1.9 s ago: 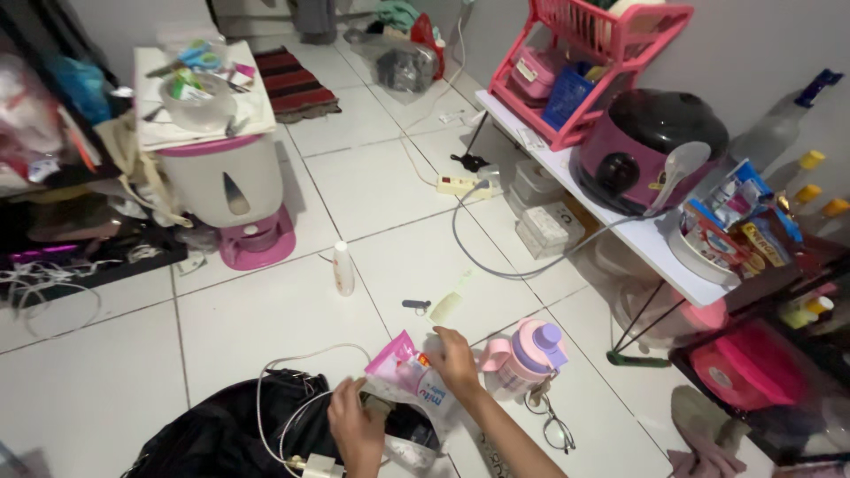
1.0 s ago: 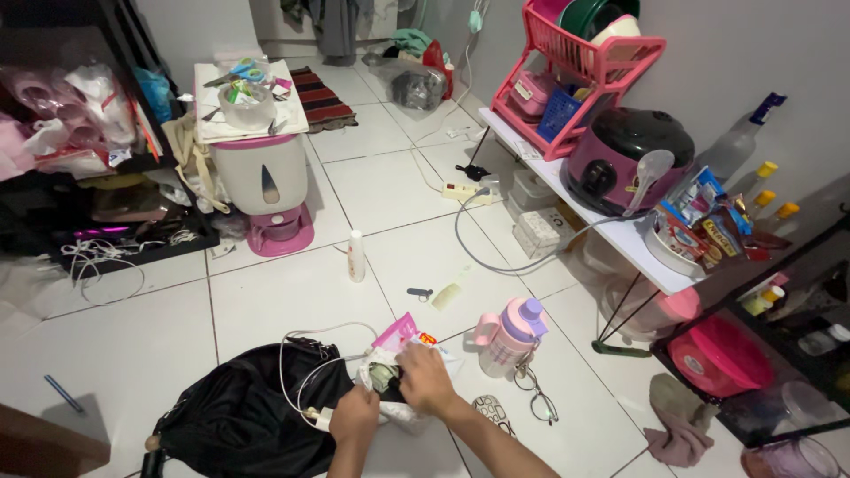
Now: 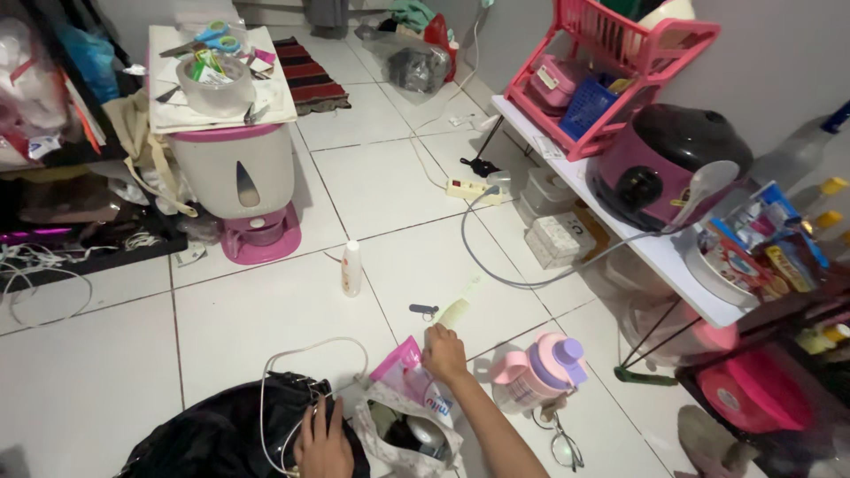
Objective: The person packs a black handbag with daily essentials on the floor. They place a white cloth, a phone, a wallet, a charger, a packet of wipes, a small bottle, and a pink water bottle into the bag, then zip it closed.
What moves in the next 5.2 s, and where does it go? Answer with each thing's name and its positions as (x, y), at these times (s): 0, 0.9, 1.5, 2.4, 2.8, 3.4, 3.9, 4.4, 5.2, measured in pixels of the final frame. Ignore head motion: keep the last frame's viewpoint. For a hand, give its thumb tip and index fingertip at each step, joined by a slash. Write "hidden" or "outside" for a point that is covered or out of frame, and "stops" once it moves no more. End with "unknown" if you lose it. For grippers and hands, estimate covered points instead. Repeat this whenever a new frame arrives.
small dark keychain tool: (424, 309) (438, 335) (404, 360) hidden hidden hidden hidden hidden hidden
left hand: (343, 432)/(339, 399) (345, 438)/(340, 401) (374, 444)/(377, 423) (354, 460)/(366, 421) (392, 460)/(389, 451) (350, 428)/(340, 415) (357, 416)/(355, 416) (366, 419)/(358, 421) (357, 416)/(353, 422)
right hand: (428, 352)/(430, 331) (443, 335)/(442, 335) (404, 362)/(401, 364) (414, 417)/(423, 403) (418, 424)/(413, 417) (382, 404)/(384, 386) (356, 406)/(365, 396) (367, 401)/(365, 401) (423, 438)/(428, 438)

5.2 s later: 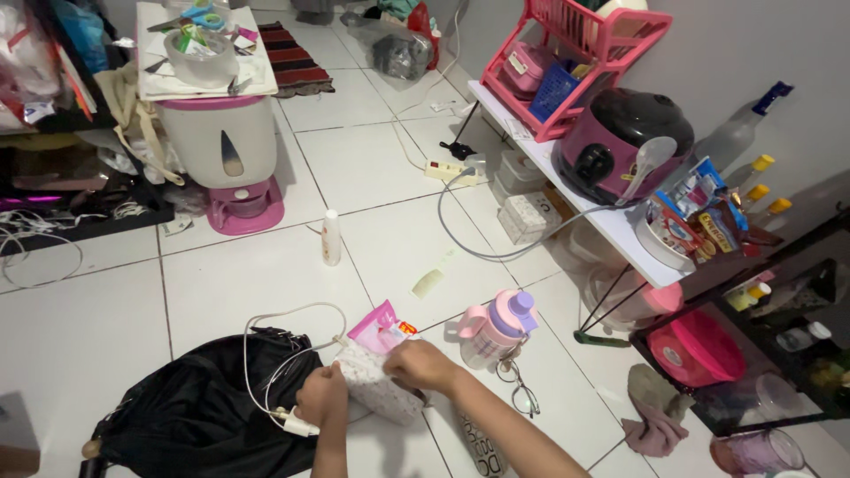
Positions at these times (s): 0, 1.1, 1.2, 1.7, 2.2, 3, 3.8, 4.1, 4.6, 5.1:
black handbag: (206, 409) (206, 409) (206, 409) (206, 409) (206, 409) (233, 411) (221, 394) (216, 410) (186, 406) (265, 362)
white patterned zip pouch: (377, 384) (369, 378) (365, 380) (380, 360) (405, 345) (351, 328) (273, 442) (285, 396) (313, 421) (311, 370)
white charger with cable: (299, 424) (299, 424) (288, 421) (304, 421) (327, 391) outside stops
left hand: (336, 364)/(332, 370) (337, 401)/(331, 394) (352, 425)/(337, 405) (290, 406)/(252, 403) (332, 377)/(327, 363) (206, 412)/(171, 396) (174, 402)/(151, 414) (205, 366)/(202, 351) (278, 337)/(266, 318) (164, 333)/(144, 322)
right hand: (394, 374)/(399, 375) (385, 415)/(388, 346) (383, 419)/(385, 346) (383, 374)/(404, 329) (401, 349)/(427, 316) (362, 320)/(355, 316) (273, 442)/(271, 419) (290, 372)/(285, 374) (285, 378)/(282, 375) (316, 332)/(307, 336)

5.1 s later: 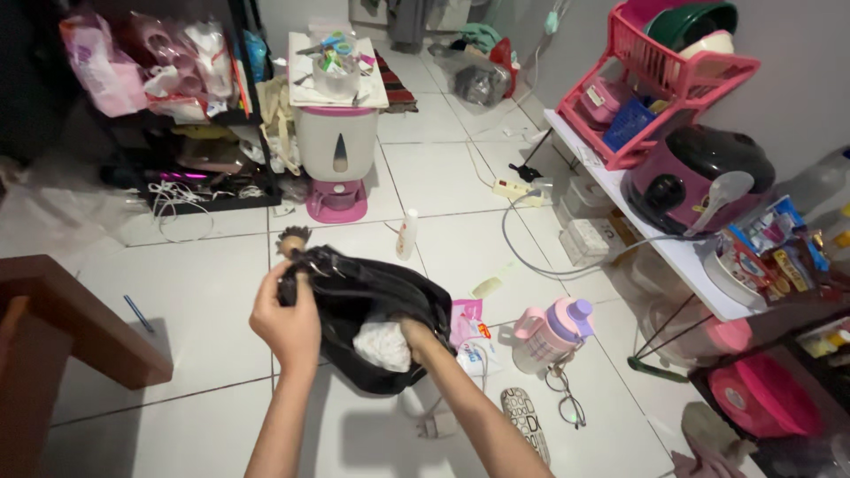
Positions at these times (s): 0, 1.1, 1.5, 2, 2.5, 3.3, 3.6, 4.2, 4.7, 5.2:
black handbag: (365, 312) (363, 346) (356, 333) (355, 354) (354, 355) (337, 338) stops
white patterned zip pouch: (382, 343) hidden hidden (334, 359) (329, 357) (320, 354) stops
patterned glasses case: (525, 424) (525, 424) (525, 424) (525, 424) (525, 424) (525, 424) (539, 433) (542, 421) (529, 362) (534, 327)
left hand: (303, 273)/(291, 263) (312, 321)/(303, 308) (299, 303)/(288, 293) (291, 345)/(273, 338) (276, 324)/(259, 331) (383, 340)/(382, 310) (435, 372)/(451, 358) (497, 398)/(492, 390) (462, 337)/(473, 347) (463, 300)/(467, 311)
right hand: (389, 313)/(379, 316) (332, 342)/(334, 331) (370, 330)/(367, 315) (328, 340)/(333, 323) (382, 366)/(386, 333) (460, 361)/(464, 351) (493, 385)/(509, 394) (496, 429)/(519, 403) (476, 343)/(480, 338) (477, 310)/(469, 301)

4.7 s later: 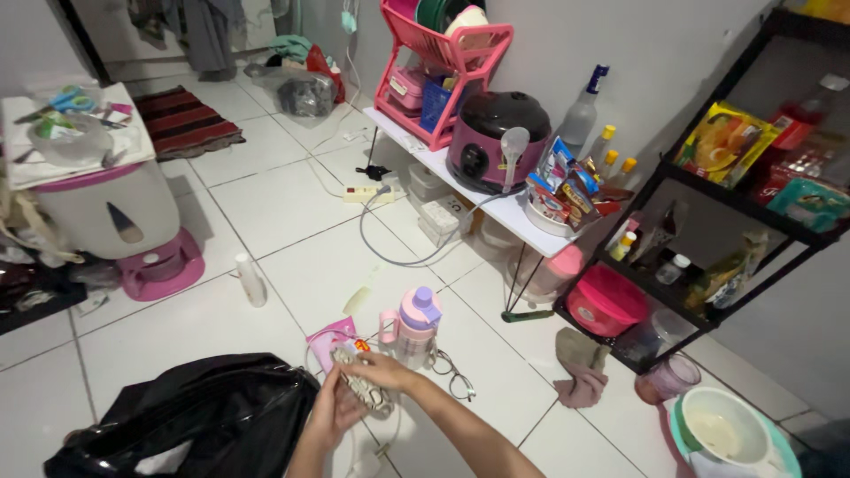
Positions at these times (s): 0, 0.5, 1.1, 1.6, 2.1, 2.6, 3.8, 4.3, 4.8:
patterned glasses case: (364, 381) (322, 359) (343, 341) (457, 365) (462, 365) (465, 369) (281, 350) (240, 367) (264, 379)
thin-framed eyeglasses: (452, 376) (452, 376) (452, 376) hidden hidden hidden (264, 350) (242, 363) (280, 372)
left hand: (334, 368)/(355, 370) (310, 336)/(325, 342) (305, 333)/(327, 326) (418, 353)/(442, 356) (428, 370)/(446, 364) (428, 375)/(443, 368) (273, 356)/(278, 352) (266, 361)/(275, 355) (253, 363)/(277, 354)
right hand: (345, 369)/(358, 359) (323, 341)/(319, 334) (370, 287)/(361, 298) (479, 316)/(484, 318) (446, 376)/(452, 381) (455, 357)/(466, 366) (292, 344)/(298, 340) (278, 353)/(284, 337) (306, 334)/(293, 332)

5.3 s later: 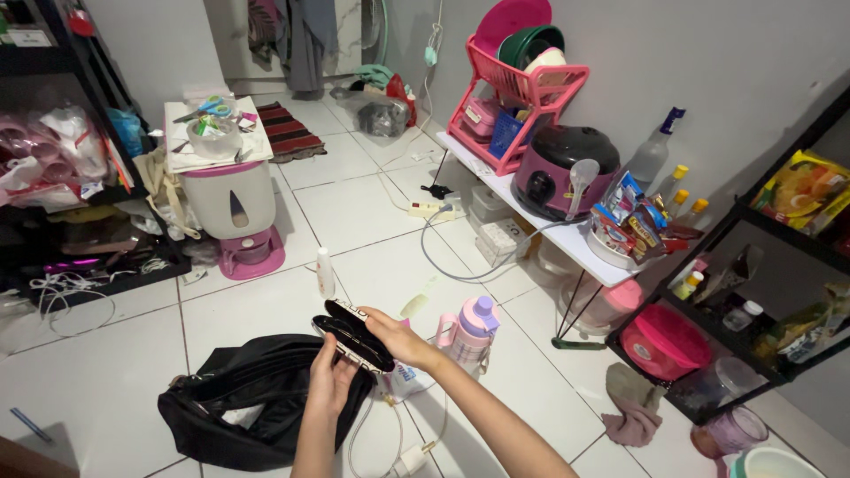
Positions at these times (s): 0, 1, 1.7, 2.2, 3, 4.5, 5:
white charger with cable: (412, 459) (412, 459) (412, 459) (412, 459) (412, 459) (401, 452) (398, 326)
patterned glasses case: (353, 336) (348, 351) (314, 395) (308, 419) (291, 388) (284, 401) (284, 401)
left hand: (328, 337)/(343, 332) (267, 386)/(266, 389) (264, 410)/(261, 390) (254, 407)/(262, 383) (257, 372)/(258, 346) (381, 447)/(380, 447) (364, 357)/(372, 354)
right hand: (369, 321)/(357, 311) (359, 371)/(363, 342) (315, 404)/(324, 397) (315, 436)/(321, 426) (294, 381)/(290, 389) (418, 470)/(405, 436) (387, 332)/(403, 322)

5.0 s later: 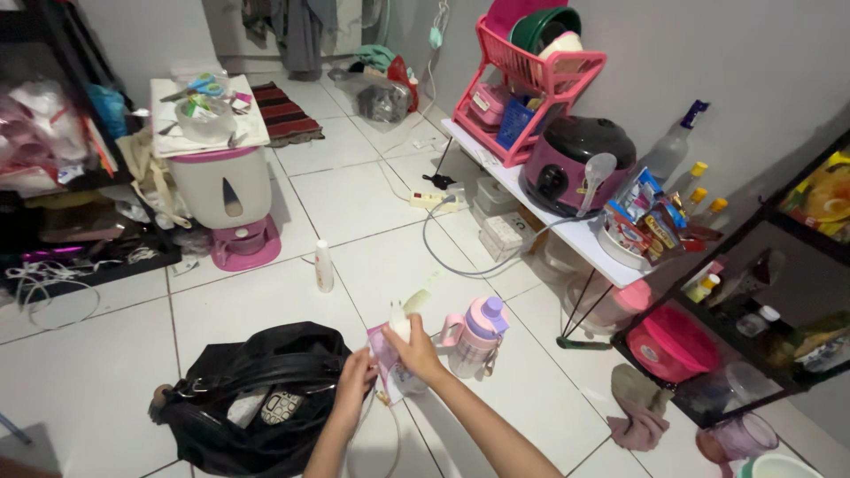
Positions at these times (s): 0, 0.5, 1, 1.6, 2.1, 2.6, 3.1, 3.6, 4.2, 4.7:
white charger with cable: (400, 327) (293, 255) (212, 168) (256, 296) (232, 307) (250, 313) (325, 322) (296, 321) (296, 288) (347, 327)
left hand: (364, 357)/(371, 353) (302, 251)/(290, 240) (204, 167)/(213, 155) (257, 276)/(270, 268) (228, 279)/(240, 265) (253, 276)/(250, 258) (345, 293)/(322, 276) (305, 279)/(309, 284) (282, 270)/(306, 264) (355, 306)/(343, 296)
right hand: (388, 332)/(405, 321) (353, 304)/(354, 282) (331, 232)/(325, 230) (380, 280)/(393, 286) (380, 269)/(393, 274) (398, 248)/(393, 256) (354, 261)/(356, 258) (336, 295)/(333, 287) (343, 309)/(361, 328) (371, 274)/(394, 274)

